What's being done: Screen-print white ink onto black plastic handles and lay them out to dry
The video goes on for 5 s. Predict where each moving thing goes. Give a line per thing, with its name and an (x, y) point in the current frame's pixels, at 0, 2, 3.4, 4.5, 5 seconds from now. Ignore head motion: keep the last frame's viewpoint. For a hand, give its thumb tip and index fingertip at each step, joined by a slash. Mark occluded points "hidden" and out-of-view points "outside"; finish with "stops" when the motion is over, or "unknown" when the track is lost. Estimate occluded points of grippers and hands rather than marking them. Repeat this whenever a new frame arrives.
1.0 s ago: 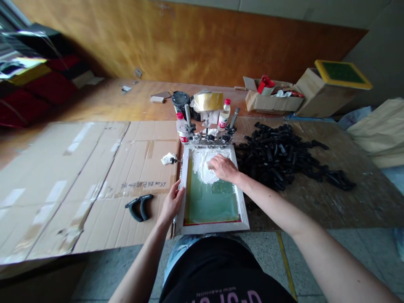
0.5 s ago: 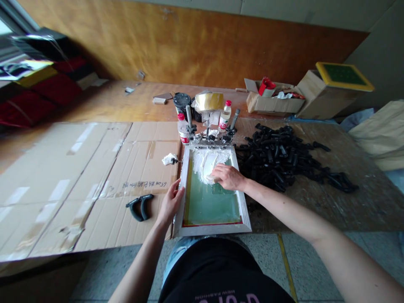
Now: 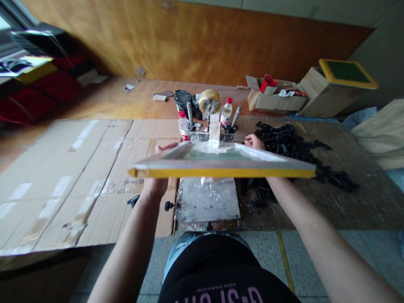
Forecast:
screen-printing frame with green mesh: (218, 157) (213, 188) (216, 168) (201, 147) (209, 144)
black plastic handle: hidden hidden hidden (269, 166) (211, 171)
left hand: (161, 147)/(176, 147) (175, 178)/(182, 175) (163, 155)/(175, 153) (131, 212)/(127, 232) (159, 137)/(177, 143)
right hand: (241, 142)/(240, 138) (238, 156)/(238, 151) (239, 137)/(237, 132) (269, 162)/(268, 166) (216, 174)/(211, 172)

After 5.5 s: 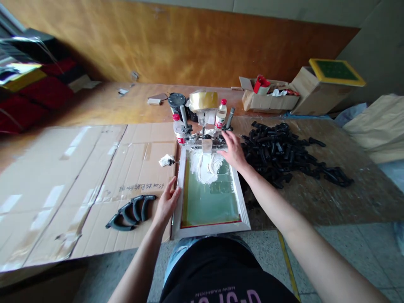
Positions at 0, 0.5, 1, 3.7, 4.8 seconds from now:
screen-printing frame with green mesh: (210, 189) (211, 186) (211, 190) (213, 178) (211, 189)
small wooden squeegee: (207, 146) (212, 174) (209, 144) (210, 137) (210, 169)
left hand: (181, 187)/(176, 179) (182, 188)/(179, 182) (177, 184)/(175, 177) (156, 167)/(172, 169) (181, 189)/(177, 183)
right hand: (221, 149)/(222, 136) (213, 176)/(212, 178) (210, 150)/(205, 136) (239, 152)/(236, 146) (209, 170)/(206, 167)

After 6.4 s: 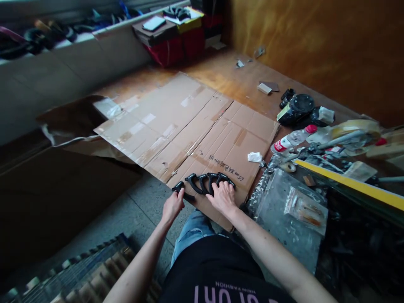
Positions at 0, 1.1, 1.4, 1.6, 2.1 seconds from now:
black plastic handle: (212, 183) (210, 172) (212, 172) (212, 172) (216, 173)
black plastic handle: (203, 183) (203, 183) (203, 173) (203, 172) (205, 171)
black plastic handle: (194, 184) (194, 184) (194, 172) (195, 170) (196, 169)
black plastic handle: (183, 191) (185, 169) (187, 167) stops
left hand: (183, 188)/(183, 200) (188, 172)/(187, 181) (196, 179)/(193, 177) (207, 186)/(205, 176) (208, 183)/(206, 175)
right hand: (209, 195)/(214, 188) (209, 185)/(213, 181) (207, 186)/(212, 181) (208, 185)/(210, 181) (211, 186)/(211, 179)

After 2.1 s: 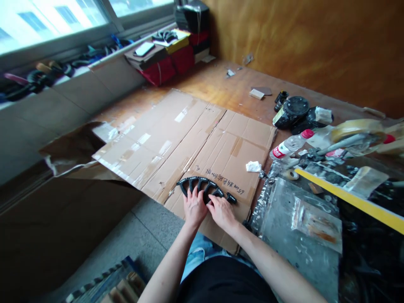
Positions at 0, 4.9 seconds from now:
left hand: (206, 201)/(204, 192) outside
right hand: (209, 204)/(209, 196) outside/(117, 294)

